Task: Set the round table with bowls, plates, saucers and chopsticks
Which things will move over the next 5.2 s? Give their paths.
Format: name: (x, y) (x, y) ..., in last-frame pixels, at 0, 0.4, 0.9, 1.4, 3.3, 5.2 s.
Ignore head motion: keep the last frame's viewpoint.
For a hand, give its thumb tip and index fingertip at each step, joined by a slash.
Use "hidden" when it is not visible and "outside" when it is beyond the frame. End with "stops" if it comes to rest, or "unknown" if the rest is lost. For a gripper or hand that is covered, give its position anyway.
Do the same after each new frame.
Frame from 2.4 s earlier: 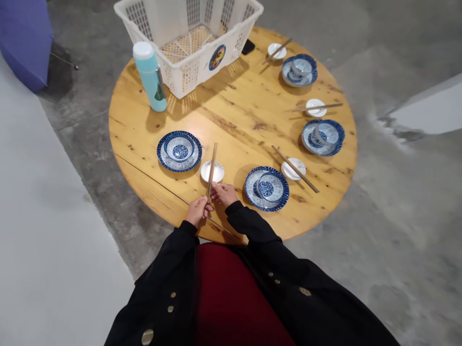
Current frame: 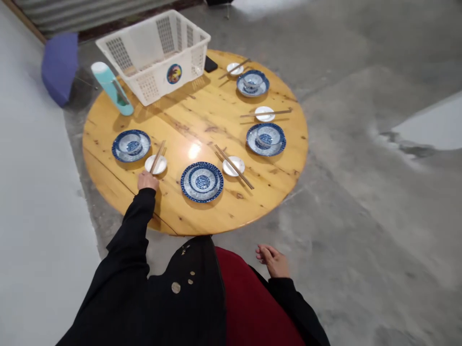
bunch of wooden chopsticks: (156, 160) (163, 153) (229, 159) (252, 150) (322, 46) (271, 53)
left hand: (156, 179)/(151, 176) (172, 176)/(173, 176) (240, 166)/(245, 171) (269, 157)/(271, 165) (364, 31)/(347, 53) (262, 49)/(264, 53)
right hand: (260, 247)/(258, 249) (262, 238)/(260, 242) (334, 236)/(325, 239) (361, 222)/(347, 226) (343, 66)/(331, 77) (267, 22)/(258, 33)

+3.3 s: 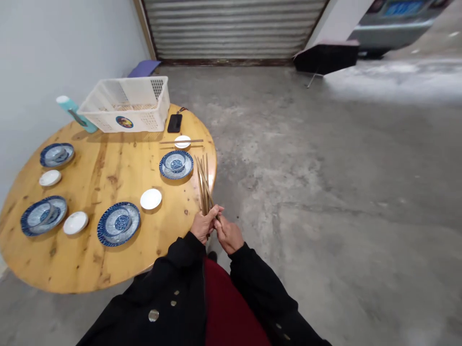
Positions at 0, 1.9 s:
bunch of wooden chopsticks: (204, 185) (196, 156)
left hand: (220, 205)/(222, 211) (201, 146)/(205, 149)
right hand: (216, 221)/(213, 219) (203, 128)/(197, 131)

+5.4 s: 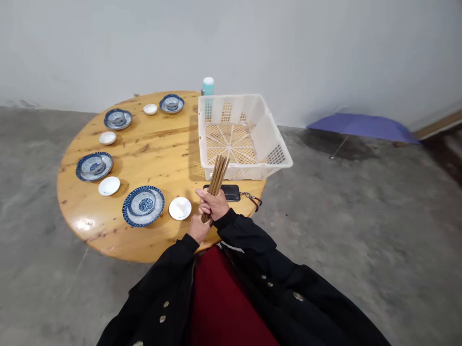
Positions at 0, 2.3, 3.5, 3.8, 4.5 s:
bunch of wooden chopsticks: (215, 185) hidden (251, 145) (251, 145) hidden
single wooden chopstick: hidden hidden (229, 144) (238, 144) hidden

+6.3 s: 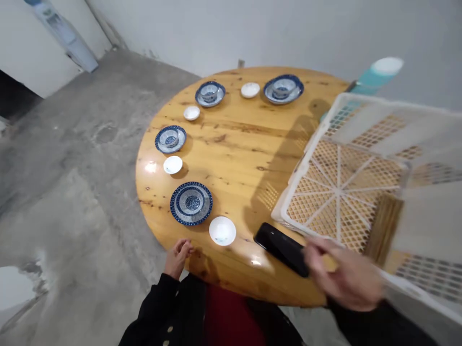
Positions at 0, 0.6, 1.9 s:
left hand: (192, 240)/(192, 242) (149, 250)/(154, 251) (75, 161)/(84, 168)

